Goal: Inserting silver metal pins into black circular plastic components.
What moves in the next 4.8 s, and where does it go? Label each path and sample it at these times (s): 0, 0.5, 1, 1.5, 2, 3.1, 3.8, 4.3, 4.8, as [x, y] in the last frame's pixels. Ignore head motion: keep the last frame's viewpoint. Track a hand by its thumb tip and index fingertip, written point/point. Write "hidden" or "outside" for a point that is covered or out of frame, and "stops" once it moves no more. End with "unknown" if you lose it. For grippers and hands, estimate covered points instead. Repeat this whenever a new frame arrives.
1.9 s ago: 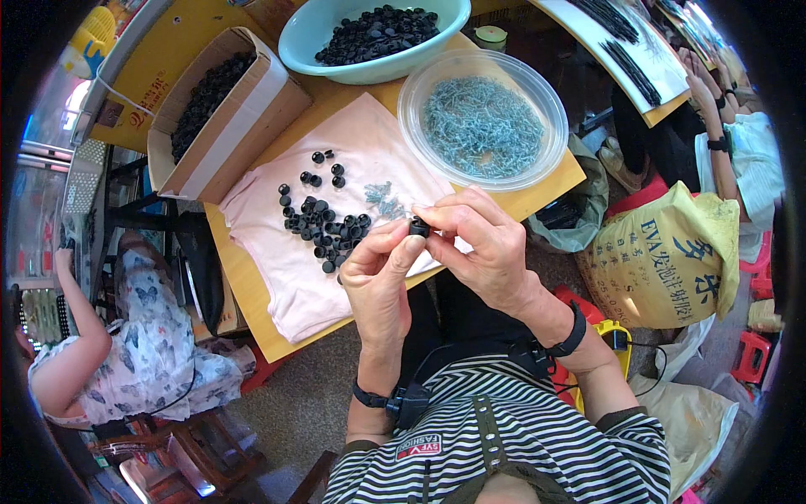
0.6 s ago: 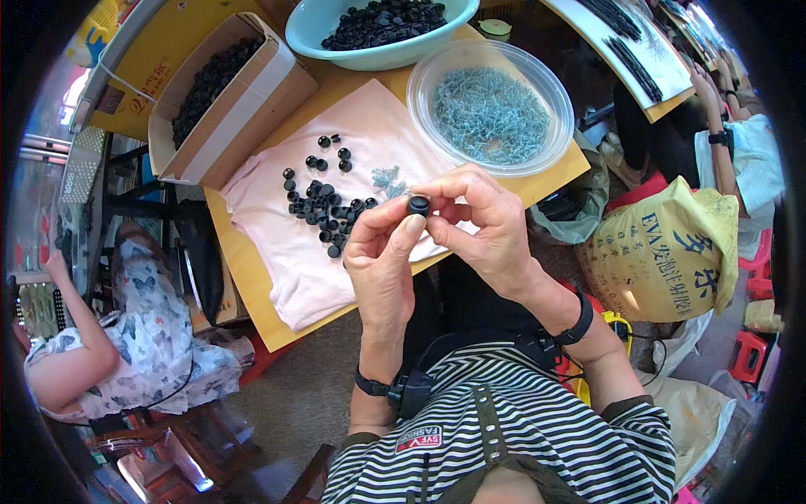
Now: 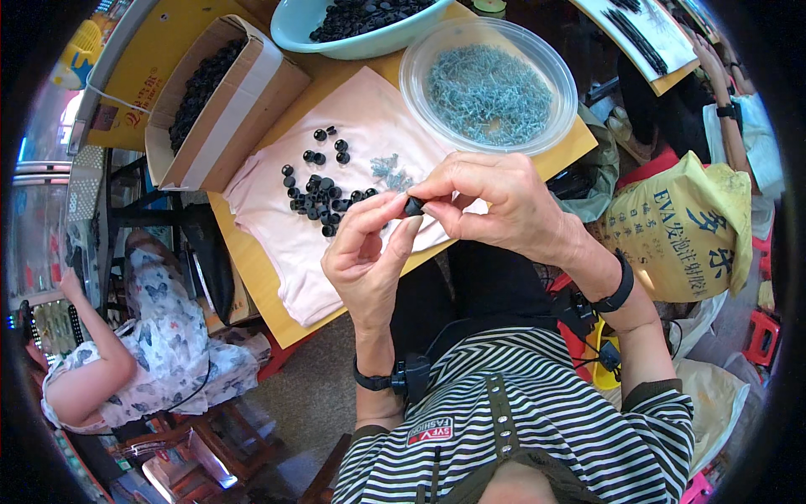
black round plastic cap: [413, 207] [423, 216] [426, 213] [413, 216] [425, 217] hidden [427, 274] [423, 253] [437, 252]
left hand: [414, 226]/[395, 200] [428, 233]/[410, 215] [427, 228]/[418, 218] [420, 233]/[402, 218] [430, 233]/[411, 218] [446, 245]/[450, 271] [413, 249]/[435, 270] [440, 250]/[422, 239] [429, 245]/[433, 248]
right hand: [436, 211]/[427, 195] [442, 217]/[442, 204] [431, 216]/[430, 204] [430, 216]/[420, 203] [443, 229]/[437, 204] [453, 280]/[460, 256] [430, 289]/[440, 272] [438, 242]/[444, 260] [445, 262]/[438, 239]

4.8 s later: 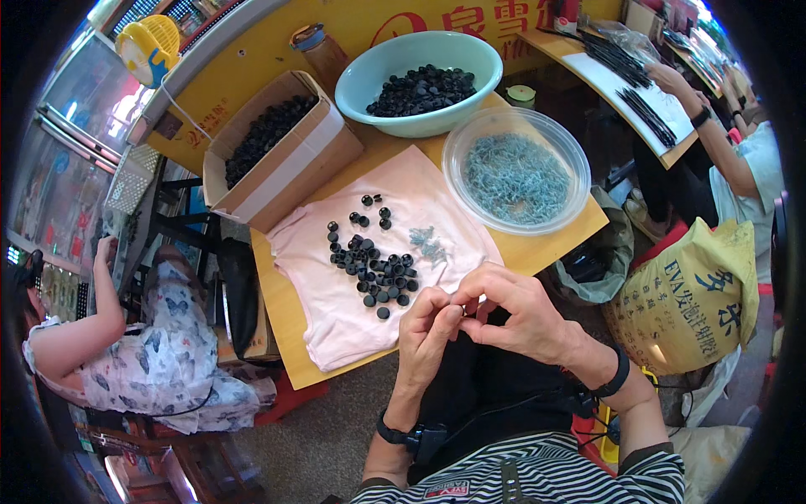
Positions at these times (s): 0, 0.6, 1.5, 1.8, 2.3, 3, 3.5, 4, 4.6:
black round plastic cap: [461, 312] [460, 316] [458, 320] [459, 324] [440, 295] [443, 272] [451, 268] hidden hidden
black plastic insert with metal pin: hidden hidden hidden hidden [444, 296] [448, 269] [454, 268] hidden hidden
left hand: [454, 306]/[457, 311] [460, 307]/[466, 316] [443, 291]/[459, 323] [441, 297]/[463, 324] [420, 279]/[446, 287] [408, 257]/[455, 270] [434, 262]/[456, 276] [445, 260]/[467, 270] [431, 264]/[456, 265]
right hand: [468, 321]/[463, 299] [465, 329]/[468, 308] [460, 334]/[471, 313] [464, 337]/[474, 320] [452, 310]/[454, 292] [462, 274]/[447, 264] [466, 277]/[454, 261] [458, 277]/[458, 264] [450, 276]/[448, 265]

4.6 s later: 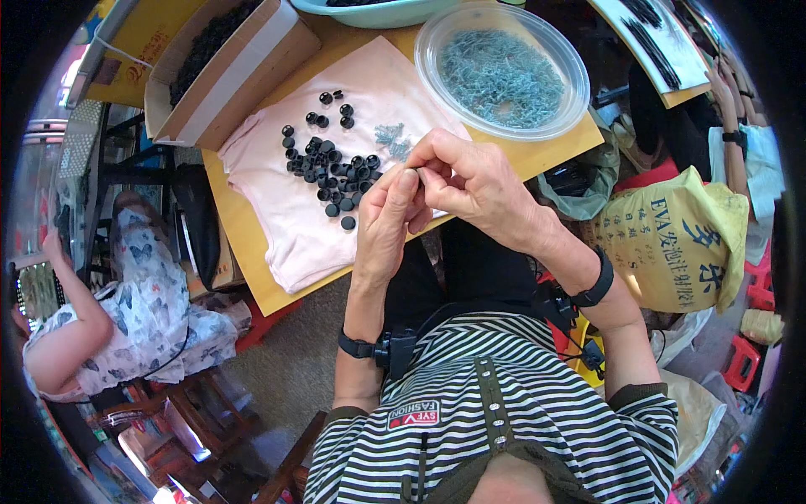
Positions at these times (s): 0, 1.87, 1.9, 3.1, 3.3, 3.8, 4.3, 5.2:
black round plastic cap: hidden [422, 193] [425, 194] [441, 190] [441, 184] [441, 180] [430, 183] [440, 180]
black plastic insert with metal pin: hidden [465, 155] [468, 155] [463, 174] [469, 165] [479, 156] [455, 171] [450, 173]
left hand: [404, 169]/[432, 169] [439, 199]/[428, 175] [441, 200]/[430, 175] [448, 210]/[431, 179] [445, 203]/[431, 173] [439, 200]/[426, 170] [427, 203]/[410, 175] [437, 200]/[424, 171]
right hand: [426, 183]/[424, 170] [482, 154]/[459, 145] [485, 152]/[460, 145] [480, 174]/[460, 163] [489, 165]/[463, 155] [497, 157]/[473, 143] [467, 183]/[461, 158] [464, 188]/[459, 160]

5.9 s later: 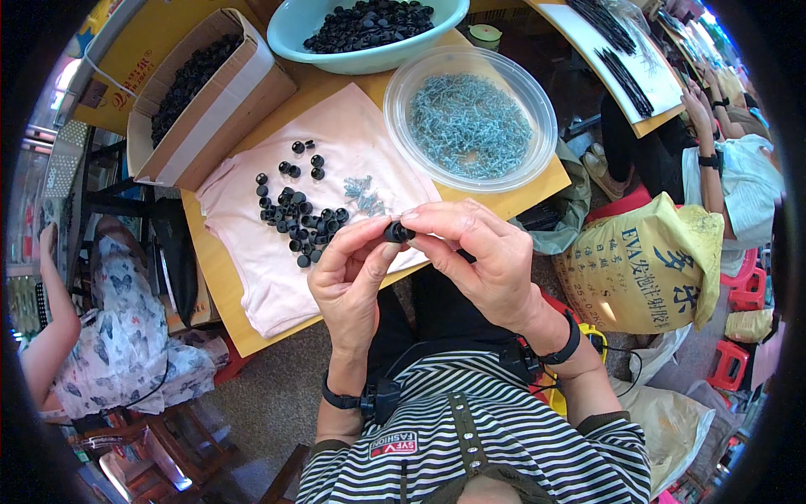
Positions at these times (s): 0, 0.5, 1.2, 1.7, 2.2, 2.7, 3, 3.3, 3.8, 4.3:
black round plastic cap: [394, 233] [404, 228] [415, 222] [408, 225] [410, 225] [412, 228] [414, 223] [406, 221] [407, 218] [396, 212]
black plastic insert with metal pin: [404, 231] [449, 193] [448, 203] [421, 222] [420, 222] [418, 223] [422, 219] [412, 217] [412, 217] [400, 207]
left hand: [393, 251]/[378, 221] [399, 245]/[385, 217] [415, 244]/[397, 211] [408, 244]/[390, 212] [407, 244]/[394, 213] [412, 247]/[398, 223] [409, 242]/[400, 226] [408, 242]/[394, 227] [411, 238]/[397, 224] [392, 230]/[382, 211]
right hand: [421, 245]/[419, 221] [467, 201]/[448, 181] [465, 214]/[448, 185] [438, 230]/[427, 207] [441, 231]/[429, 209] [434, 230]/[426, 210] [434, 225]/[425, 204] [426, 230]/[418, 203] [421, 229]/[417, 204] [411, 229]/[410, 197]

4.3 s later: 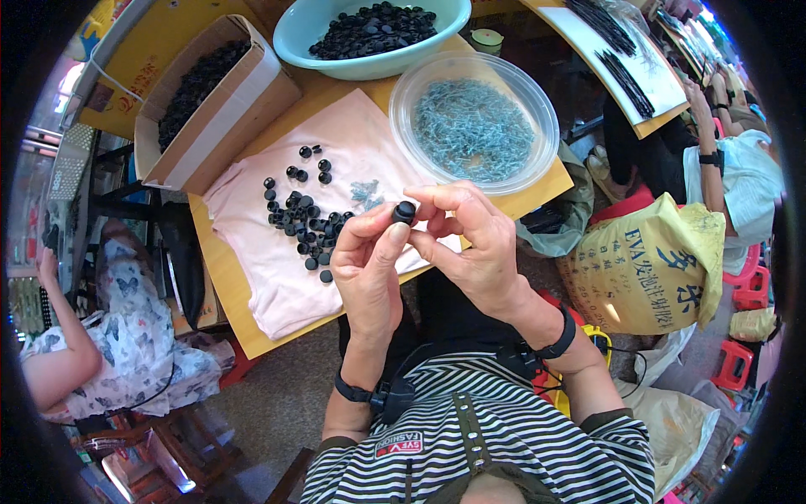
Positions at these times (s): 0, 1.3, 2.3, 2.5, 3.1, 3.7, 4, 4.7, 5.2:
black plastic disc insert: [316, 149] [316, 149] [400, 207] [402, 208] [395, 209] [395, 237] [391, 252] [393, 257] [401, 257]
small silver spring pin: hidden hidden hidden [364, 197] [353, 202] [366, 249] [377, 250] [387, 259] hidden
left hand: [399, 232]/[389, 214] [299, 243]/[297, 233] [363, 201]/[360, 186] [362, 200]/[359, 191] [355, 211]/[353, 200] [356, 257]/[351, 239] [369, 260]/[363, 248] [379, 269]/[373, 256] [389, 265]/[384, 252]
right hand: [418, 230]/[417, 199] [323, 112]/[325, 100] [423, 213]/[417, 204] [422, 218]/[418, 209] [407, 220]/[402, 209] [407, 251]/[393, 222] [404, 262]/[386, 236] [404, 266]/[390, 243] [409, 262]/[396, 243]

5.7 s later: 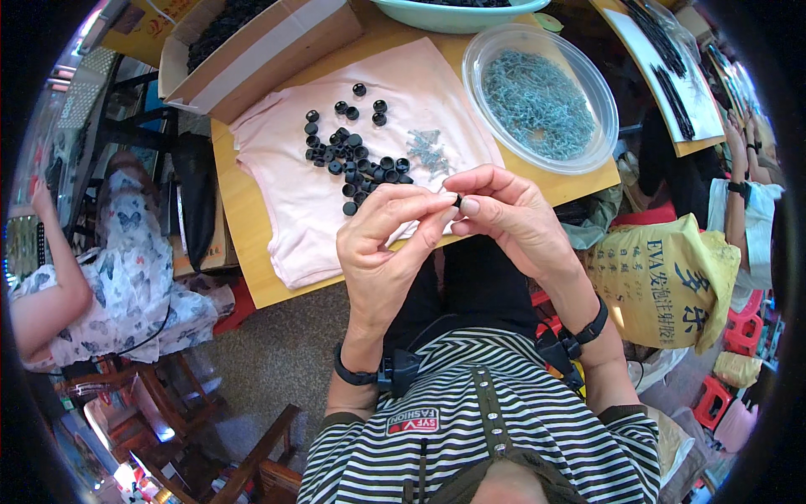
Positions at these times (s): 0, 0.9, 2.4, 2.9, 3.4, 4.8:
black plastic disc insert: [457, 202] [464, 201] [466, 187] [465, 191] [474, 193] [465, 198]
black round plastic cap: [312, 116] [312, 116] [311, 118] [346, 119] [444, 192] [439, 202]
left hand: [442, 215]/[443, 196] [450, 217]/[446, 198] [306, 134]/[294, 125] [348, 131]/[340, 118] [448, 205]/[428, 157] [427, 216]/[416, 187]
right hand: [473, 199]/[450, 183] [484, 206]/[458, 185] [480, 185]/[465, 180] [477, 192]/[462, 185] [490, 197]/[468, 180] [482, 212]/[474, 188]

